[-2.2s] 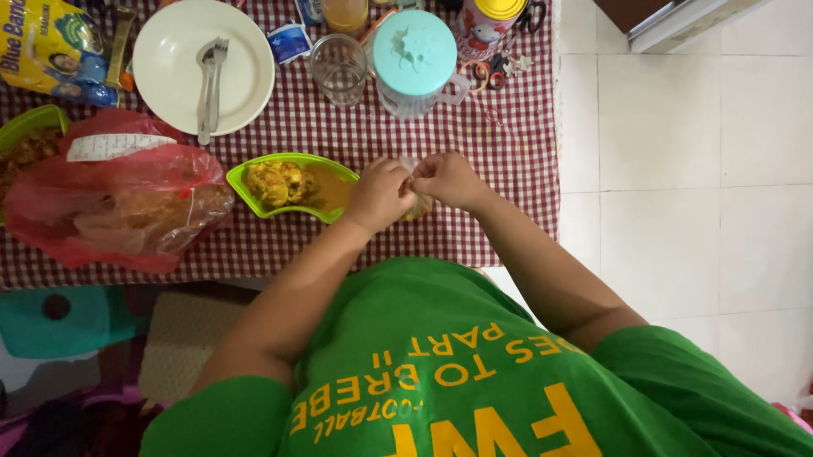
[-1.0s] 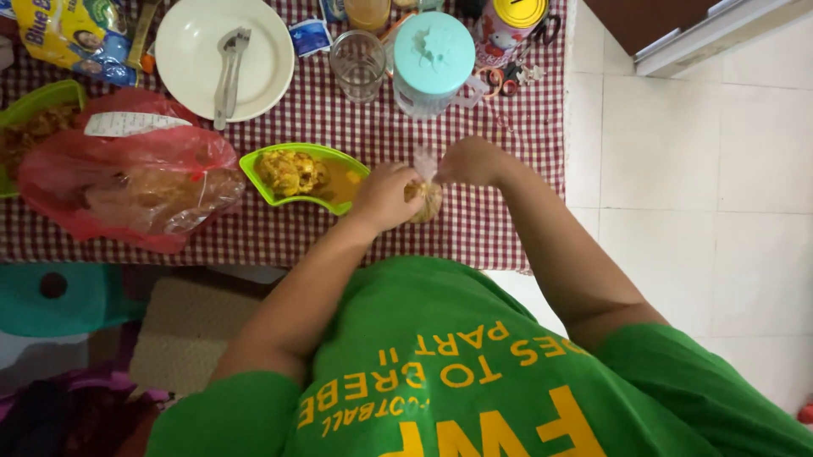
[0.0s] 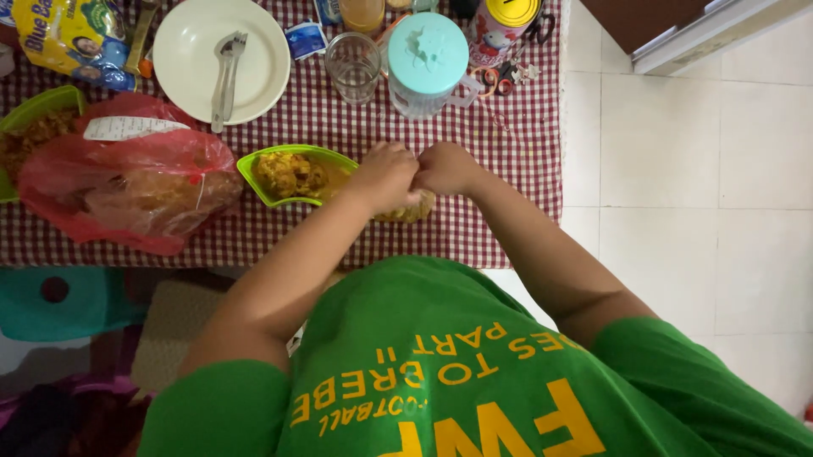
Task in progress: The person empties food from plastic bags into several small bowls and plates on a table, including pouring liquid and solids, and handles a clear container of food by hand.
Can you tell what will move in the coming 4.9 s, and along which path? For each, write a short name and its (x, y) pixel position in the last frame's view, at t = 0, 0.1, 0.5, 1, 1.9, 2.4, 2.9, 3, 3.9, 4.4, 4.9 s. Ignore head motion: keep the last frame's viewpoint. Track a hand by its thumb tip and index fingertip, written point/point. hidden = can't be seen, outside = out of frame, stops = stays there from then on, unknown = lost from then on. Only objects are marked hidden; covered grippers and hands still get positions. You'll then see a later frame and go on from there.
left hand: (420, 194)/(407, 178) (421, 193)/(407, 176) (408, 187)/(403, 176) (414, 193)/(405, 182) (406, 186)/(402, 183) (422, 191)/(418, 182) (419, 201)/(415, 191) (420, 201)/(418, 196) (435, 206)/(430, 206) (427, 157)/(424, 154) (428, 185)/(412, 155)
right hand: (411, 183)/(420, 182) (416, 179)/(422, 177) (417, 185)/(415, 179) (412, 184)/(417, 186) (417, 186)/(414, 183) (426, 187)/(424, 187) (423, 197)/(421, 193) (428, 196)/(423, 193) (433, 195)/(418, 189) (418, 214)/(408, 179) (421, 190)/(423, 187)

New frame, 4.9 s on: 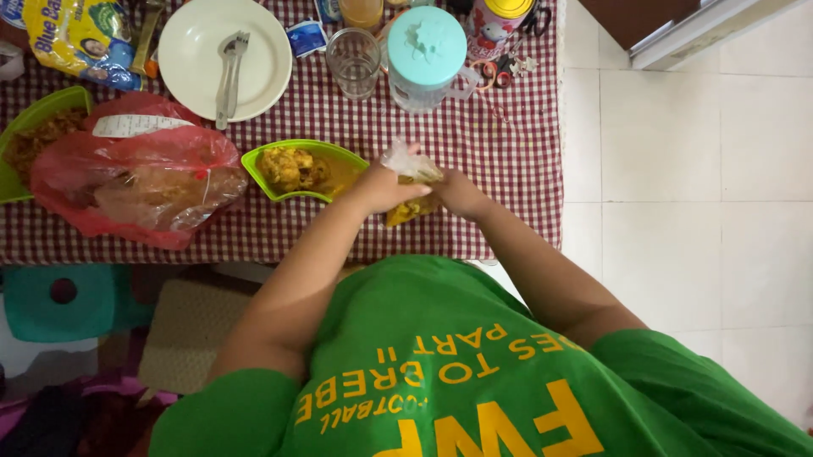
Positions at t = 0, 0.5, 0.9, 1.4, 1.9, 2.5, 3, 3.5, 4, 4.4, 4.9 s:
clear plastic bag of yellow curry: (413, 193) (420, 187) (414, 179) (424, 221) (432, 186) (449, 181) (436, 176) (416, 169) (394, 162) (378, 161) (356, 161)
left hand: (430, 181)/(414, 151) (415, 156)/(414, 153) (441, 210)/(428, 185) (413, 181)/(428, 186) (408, 150)/(428, 147) (371, 161)/(392, 147) (375, 159)/(395, 151) (358, 155)/(392, 148) (340, 160)/(380, 153) (337, 164)/(376, 159) (330, 172)/(381, 187)
right hand: (424, 187)/(425, 184) (441, 162)/(434, 163) (419, 144)/(418, 149) (443, 128)/(435, 128) (465, 160)/(449, 165) (496, 151)/(488, 157) (484, 140)/(470, 152) (456, 125)/(451, 139) (400, 116)/(410, 125) (371, 124)/(392, 129) (334, 122)/(352, 125)

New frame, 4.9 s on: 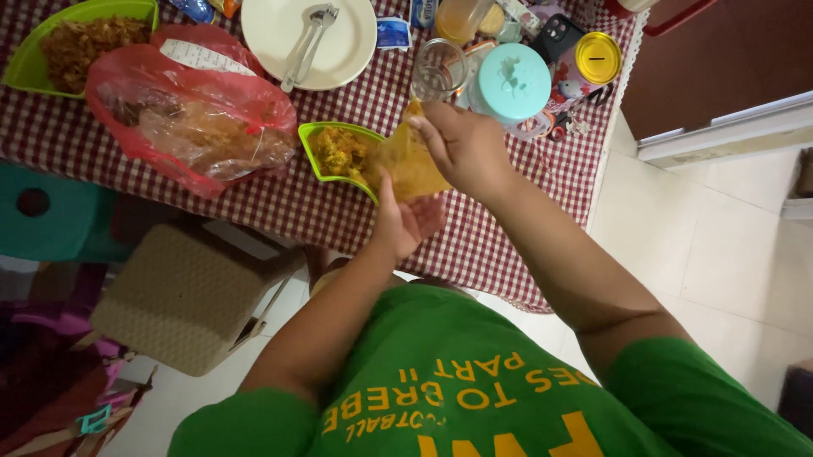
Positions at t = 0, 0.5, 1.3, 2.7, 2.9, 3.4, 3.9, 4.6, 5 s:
clear plastic bag of yellow curry: (409, 163) (399, 129) (407, 141) (379, 130) (384, 131) (427, 143) (423, 147) (389, 125) (398, 135)
left hand: (372, 167)/(417, 194) (383, 152)/(382, 154) (403, 133)/(406, 132) (377, 106)/(377, 100) (379, 109)/(368, 107) (429, 125)/(425, 126) (424, 132)/(412, 138) (372, 101)/(355, 88) (351, 115)/(360, 85)
right hand: (416, 120)/(427, 128) (398, 120)/(398, 60) (423, 175)/(431, 163) (403, 155)/(413, 147) (408, 158)/(406, 141) (444, 169)/(460, 165) (431, 179)/(442, 173) (413, 170)/(423, 159) (428, 157)/(427, 148)

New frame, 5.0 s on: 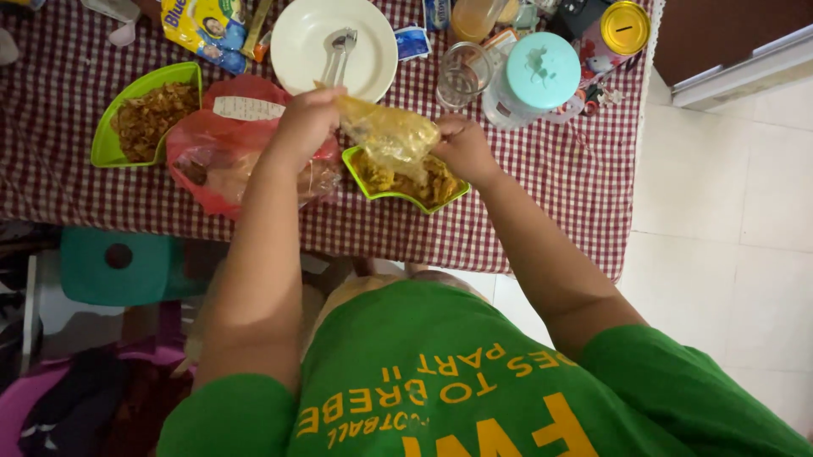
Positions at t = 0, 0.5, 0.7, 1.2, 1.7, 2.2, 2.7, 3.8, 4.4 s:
clear plastic bag of yellow curry: (391, 132) (367, 112) (352, 119) (309, 125) (226, 164) (247, 138) hidden (265, 142) (265, 142)
red plastic bag: (239, 147) (239, 147) (239, 147) (239, 147) (216, 137) (210, 135) (206, 131) (245, 154) (245, 154)
left hand: (340, 121)/(346, 88) (341, 107)/(344, 118) (287, 103)/(344, 118) (220, 137)/(300, 131) (199, 189)/(161, 185) (172, 175)/(150, 156) (182, 192)/(185, 160) (333, 176)/(331, 138) (337, 180)/(341, 150)
right hand: (427, 149)/(424, 139) (390, 108)/(393, 101) (366, 108)/(390, 111) (336, 152)/(341, 130) (243, 166)/(257, 167) (247, 142)/(259, 112) (302, 144)/(305, 138) (404, 202)/(396, 134) (403, 213)/(406, 144)

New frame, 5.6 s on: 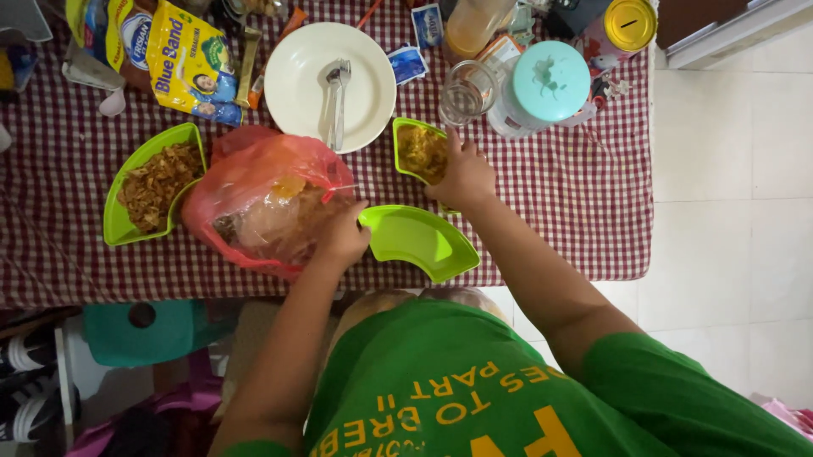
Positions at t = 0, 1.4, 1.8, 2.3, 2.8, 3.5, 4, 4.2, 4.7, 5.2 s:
curved green tray with yellow curry: (429, 159) (409, 160) stops
empty curved green tray: (419, 240) (365, 217) stops
red plastic bag: (268, 202) (244, 200) (252, 194) (248, 195) (256, 199) (195, 220) (234, 203) (233, 206) (237, 222) (237, 222)
clear plastic bag of green vegetables: (230, 227) hidden hidden (234, 210) (219, 204) (244, 190) (405, 186) (407, 190) (426, 216) (486, 235)
left hand: (367, 230)/(365, 204) (179, 221)/(180, 217) (195, 228)/(197, 213) (185, 219)/(187, 218) (208, 238)/(213, 229) (230, 194)/(239, 173) (336, 208)/(320, 205) (299, 230)/(262, 211) (387, 209)/(384, 188) (491, 225)/(476, 220)
right hand: (427, 191)/(454, 129) (242, 246)/(249, 221) (217, 247)/(218, 236) (246, 171)/(252, 181) (286, 150)/(289, 162) (298, 118)/(286, 119) (423, 151)/(394, 168) (430, 147)/(391, 164) (435, 200)/(430, 205) (486, 238)/(488, 225)

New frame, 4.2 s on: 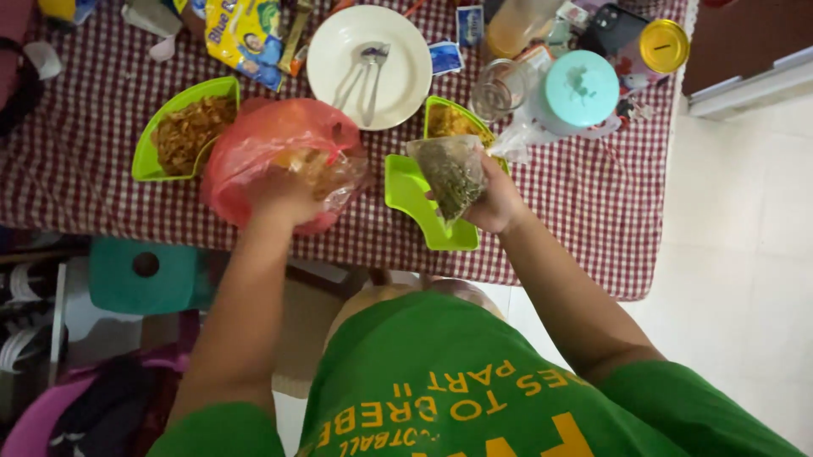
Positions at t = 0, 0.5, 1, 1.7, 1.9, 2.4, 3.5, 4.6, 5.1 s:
red plastic bag: (282, 165) (306, 171) stops
clear plastic bag of green vegetables: (451, 175) (468, 202) (521, 231) (511, 230) (503, 241) (511, 241) (508, 243) (515, 237) (524, 232)
left hand: (339, 199)/(303, 177) (437, 187)/(434, 167) (530, 221)/(513, 214) (503, 213)/(505, 208) (503, 233)/(500, 215) (504, 237)/(502, 227) (504, 237)/(513, 224) (512, 228)/(515, 218) (516, 229)/(517, 224)
right hand: (482, 135)/(438, 148) (483, 186)/(471, 193) (520, 234)/(522, 223) (522, 236)/(519, 218) (508, 235)/(513, 219) (522, 236)/(518, 227) (517, 239)/(517, 229) (524, 232)/(520, 225) (534, 223)/(525, 220)

